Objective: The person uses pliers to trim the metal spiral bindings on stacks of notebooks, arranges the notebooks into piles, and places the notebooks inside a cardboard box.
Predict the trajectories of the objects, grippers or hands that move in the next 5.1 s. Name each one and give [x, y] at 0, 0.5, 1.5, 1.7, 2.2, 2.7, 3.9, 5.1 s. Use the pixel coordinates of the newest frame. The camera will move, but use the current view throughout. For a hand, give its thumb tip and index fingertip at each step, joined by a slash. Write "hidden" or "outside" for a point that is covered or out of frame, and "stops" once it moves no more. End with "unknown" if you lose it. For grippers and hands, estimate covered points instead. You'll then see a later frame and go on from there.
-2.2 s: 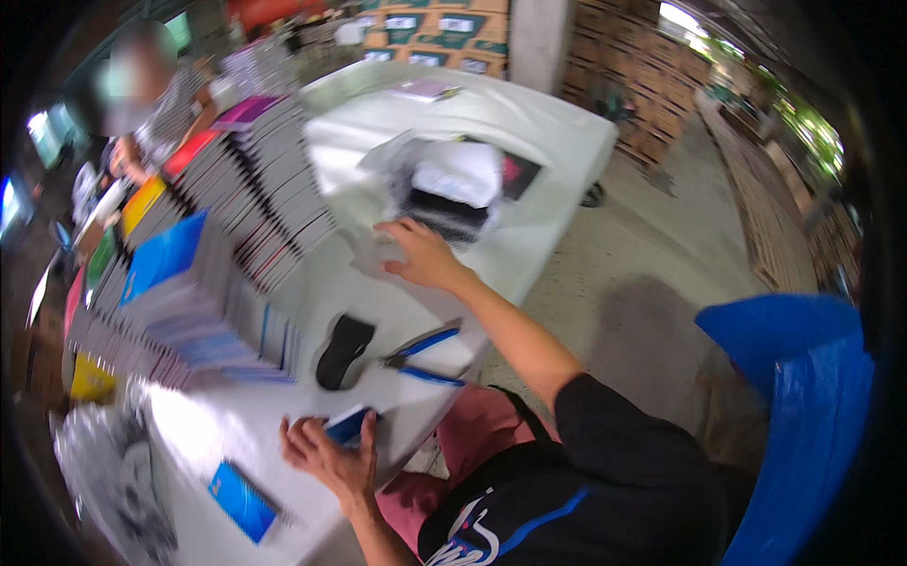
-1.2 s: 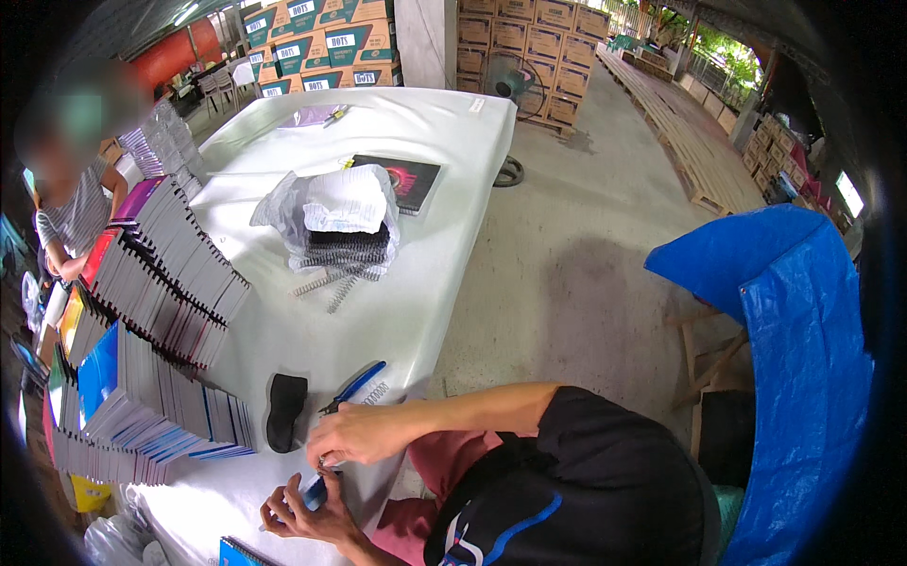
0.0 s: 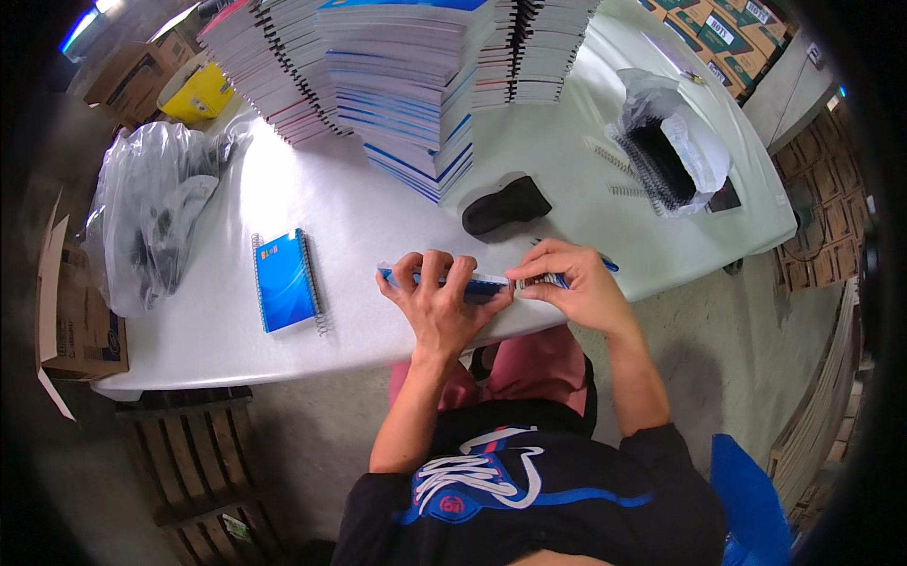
blue-handled pliers: [592, 260] [592, 260] [592, 260] [592, 260] [592, 260] [592, 260] [561, 267] [515, 261]
black rubber pad: [506, 207] [506, 207] [533, 273] [494, 253] [479, 244] [469, 242] [532, 192] [532, 192]
small blue notebook: [451, 284] [445, 279] [462, 282] [461, 286] [464, 281] [467, 282] [440, 261] [361, 264]
metal spiral coil: [536, 282] [525, 278] [501, 278] [516, 289] [506, 283] [506, 286] [450, 243] [339, 241]
left hand: [501, 284]/[471, 270] [498, 285]/[465, 263] [496, 292]/[447, 280] [484, 294]/[444, 279] [490, 295]/[438, 267] [485, 284]/[410, 252] [417, 267]/[363, 237] [301, 293]/[272, 281]
right hand: [524, 296]/[509, 270] [534, 278]/[510, 258] [544, 265]/[513, 247] [537, 270]/[505, 254] [520, 258]/[489, 239] [506, 258]/[475, 242] [563, 272]/[575, 230] [506, 268]/[512, 231]

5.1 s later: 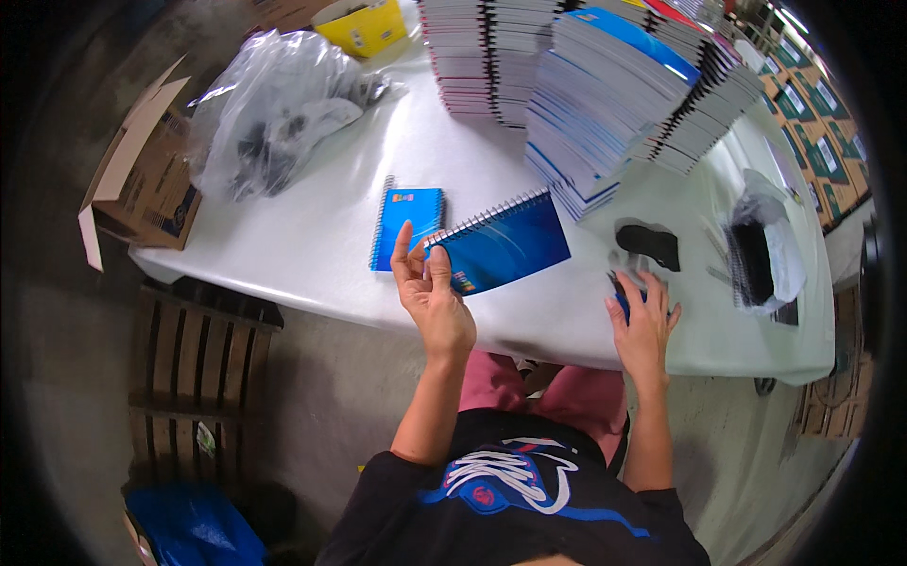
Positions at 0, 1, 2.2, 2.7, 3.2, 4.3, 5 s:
small blue notebook: [500, 245] [405, 230] stops
small blue notebook: [633, 41] [633, 41] [708, 57] [552, 328] [568, 310] [545, 307] [542, 315]
metal spiral coil: [489, 216] [377, 220] stops
metal spiral coil: hidden hidden hidden hidden hidden [728, 237] [632, 322]
left hand: [438, 248]/[407, 225] [368, 258]/[349, 242] [644, 441]/[626, 338] [566, 303]/[565, 302] [584, 304]/[598, 285] [570, 320]/[583, 293] [592, 321]/[570, 314]
right hand: [609, 300]/[624, 270] [448, 133]/[441, 83] [736, 65]/[754, 61] [604, 312]/[603, 268] [657, 50]/[673, 43] [737, 256]/[735, 225] [619, 329]/[616, 314]

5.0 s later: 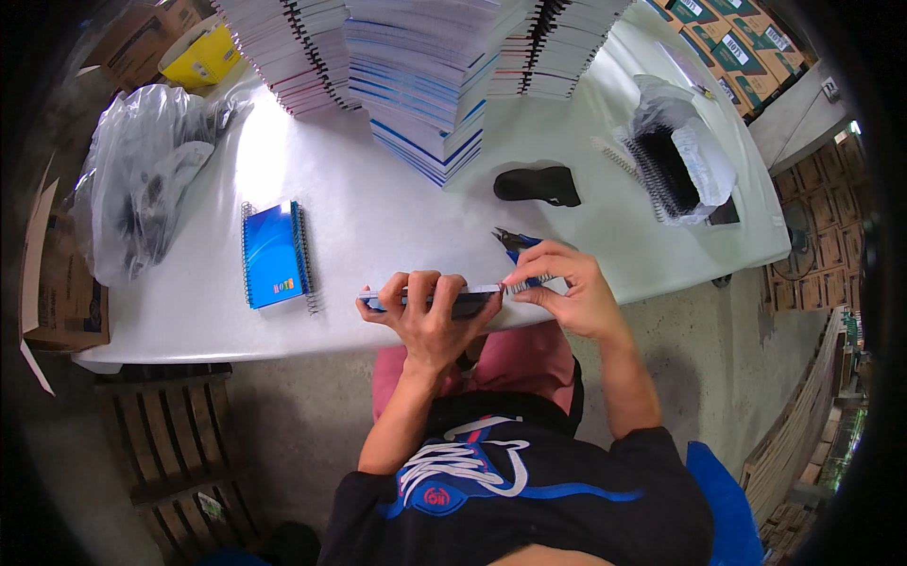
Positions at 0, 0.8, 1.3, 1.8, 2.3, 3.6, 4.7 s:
blue-handled pliers: [517, 246] [517, 246] [517, 246] [517, 246] [517, 246] [517, 246] [422, 319]
black rubber pad: [537, 185] [532, 184] [565, 317] [546, 305] [504, 276] [532, 182] [532, 182]
small blue notebook: [432, 300] [449, 296] [455, 311] [452, 309] [439, 298] [414, 266] [377, 251]
metal spiral coil: [530, 283] [535, 284] [506, 305] [488, 304] [500, 303] [422, 246] [383, 237]
left hand: [489, 290]/[460, 291] [486, 297]/[440, 282] [487, 312]/[437, 301] [484, 313]/[436, 293] [466, 307]/[387, 264] [384, 274]/[333, 258] [368, 278]/[285, 271]
right hand: [518, 294]/[509, 280] [560, 184]/[550, 162] [541, 285]/[516, 281] [529, 292]/[505, 285] [501, 274]/[469, 260] [551, 236]/[561, 191] [431, 335]/[415, 294]

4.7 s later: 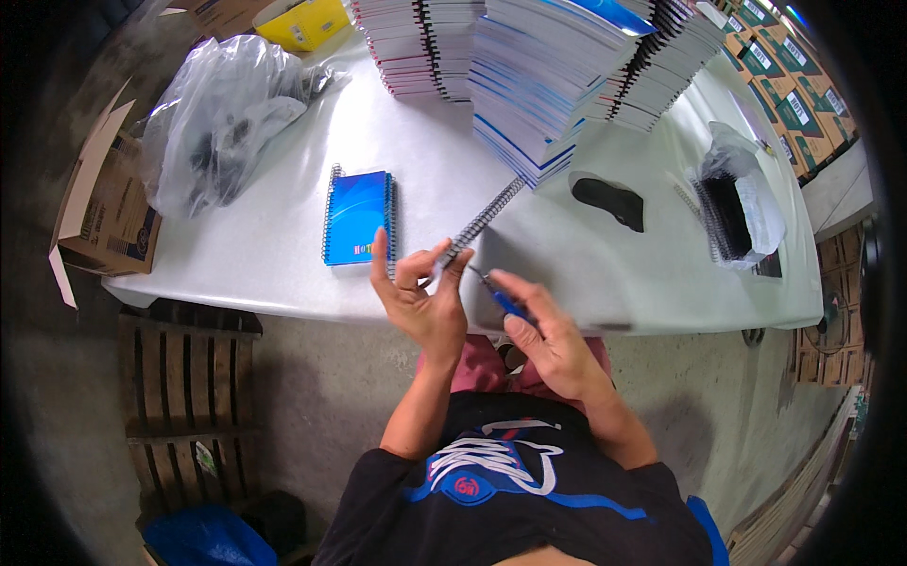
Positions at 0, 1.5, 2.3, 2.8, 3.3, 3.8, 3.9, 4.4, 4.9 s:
blue-handled pliers: [506, 301] [588, 273] stops
small blue notebook: [475, 231] [365, 219] stops
small blue notebook: [602, 14] [602, 14] [602, 27] [497, 253] [510, 261] [514, 268] [502, 263] stops
metal spiral coil: [482, 219] [334, 211] stops
metal spiral coil: hidden hidden hidden hidden [709, 213] [603, 261] [581, 258] [589, 263] [582, 275]
left hand: [460, 254]/[382, 229] [359, 252]/[336, 228] [453, 258]/[413, 217] [537, 286]/[501, 255] [534, 263]/[495, 248] [548, 268]/[510, 252] [542, 267]/[505, 249] [547, 269]/[513, 243] [552, 272]/[513, 244]
right hand: [511, 317]/[501, 278] [385, 187]/[397, 138] [650, 56]/[661, 45] [659, 218]/[681, 186] [724, 192]/[727, 173] [596, 268]/[590, 248] [576, 266]/[568, 245] [579, 279]/[574, 259] [573, 284]/[563, 268]

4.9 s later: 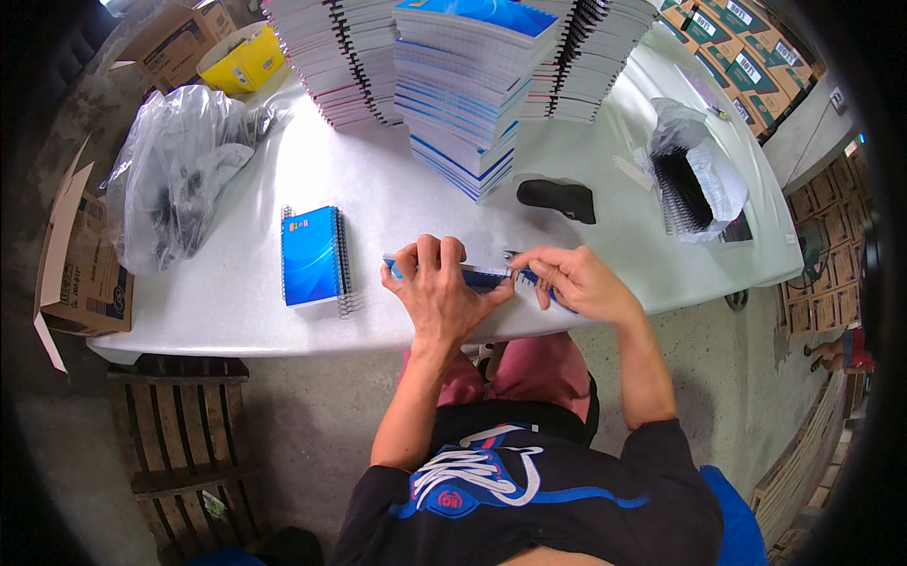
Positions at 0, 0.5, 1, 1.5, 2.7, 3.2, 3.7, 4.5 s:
black rubber pad: [556, 200] [551, 197] [508, 254] [498, 246] [489, 275] [454, 244] [487, 212] [487, 212]
small blue notebook: [451, 275] [456, 279] [459, 285] [466, 278] [464, 283] [485, 288] [465, 276] [465, 283]
metal spiral coil: [536, 277] [540, 299] [558, 305] [539, 283] [519, 297] [504, 281] [464, 266] [459, 277]
left hand: [506, 279]/[461, 258] [509, 287]/[454, 260] [499, 296]/[453, 269] [499, 290]/[453, 264] [497, 295]/[421, 250] [487, 276]/[428, 252] [422, 262]/[413, 261] [409, 280]/[401, 263]
right hand: [527, 288]/[515, 274] [569, 207]/[560, 187] [530, 252]/[517, 245] [525, 250]/[504, 238] [486, 270]/[468, 256] [482, 234]/[466, 218] [722, 372]/[714, 370] [581, 334]/[571, 329]

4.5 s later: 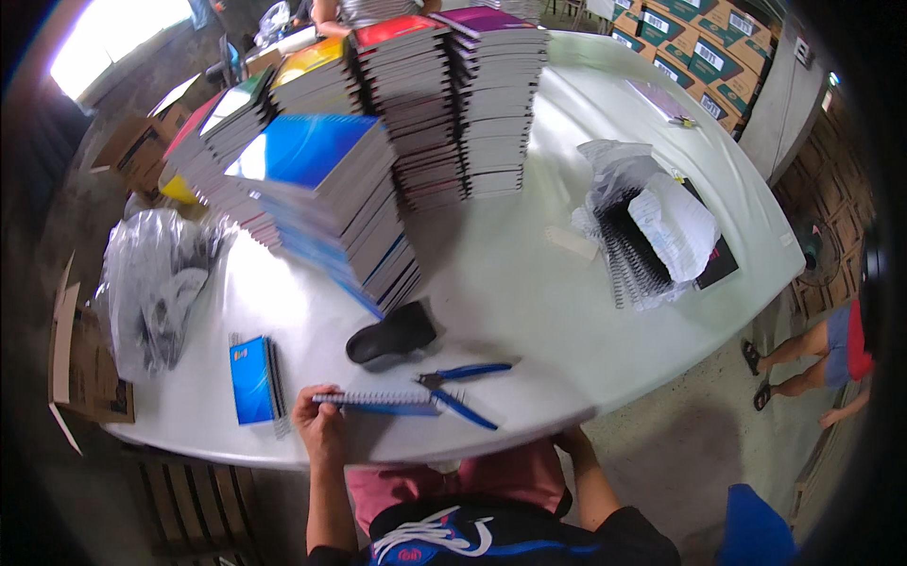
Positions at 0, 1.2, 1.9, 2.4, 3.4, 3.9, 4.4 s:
blue-handled pliers: [458, 388] [370, 464] [473, 376] [489, 375] stops
small blue notebook: [380, 405] [332, 399] [291, 411] [243, 378] [245, 385] stops
small blue notebook: [303, 149] [303, 149] [303, 149] [303, 149] [353, 107] [359, 78] [394, 381]
metal spiral coil: [376, 398] [349, 384] [290, 371] [228, 364] [229, 378] stops
left hand: [325, 407]/[326, 386] [352, 421]/[330, 414] [274, 415]/[256, 400] [238, 404]/[226, 395] [275, 413]/[228, 388] [302, 405]/[220, 377] [381, 401]/[374, 375]
right hand: [556, 407]/[548, 401] [377, 478]/[358, 457] [442, 384]/[446, 344] [250, 335]/[248, 318] [343, 123]/[386, 81] [356, 72]/[391, 30] [415, 403]/[397, 361]

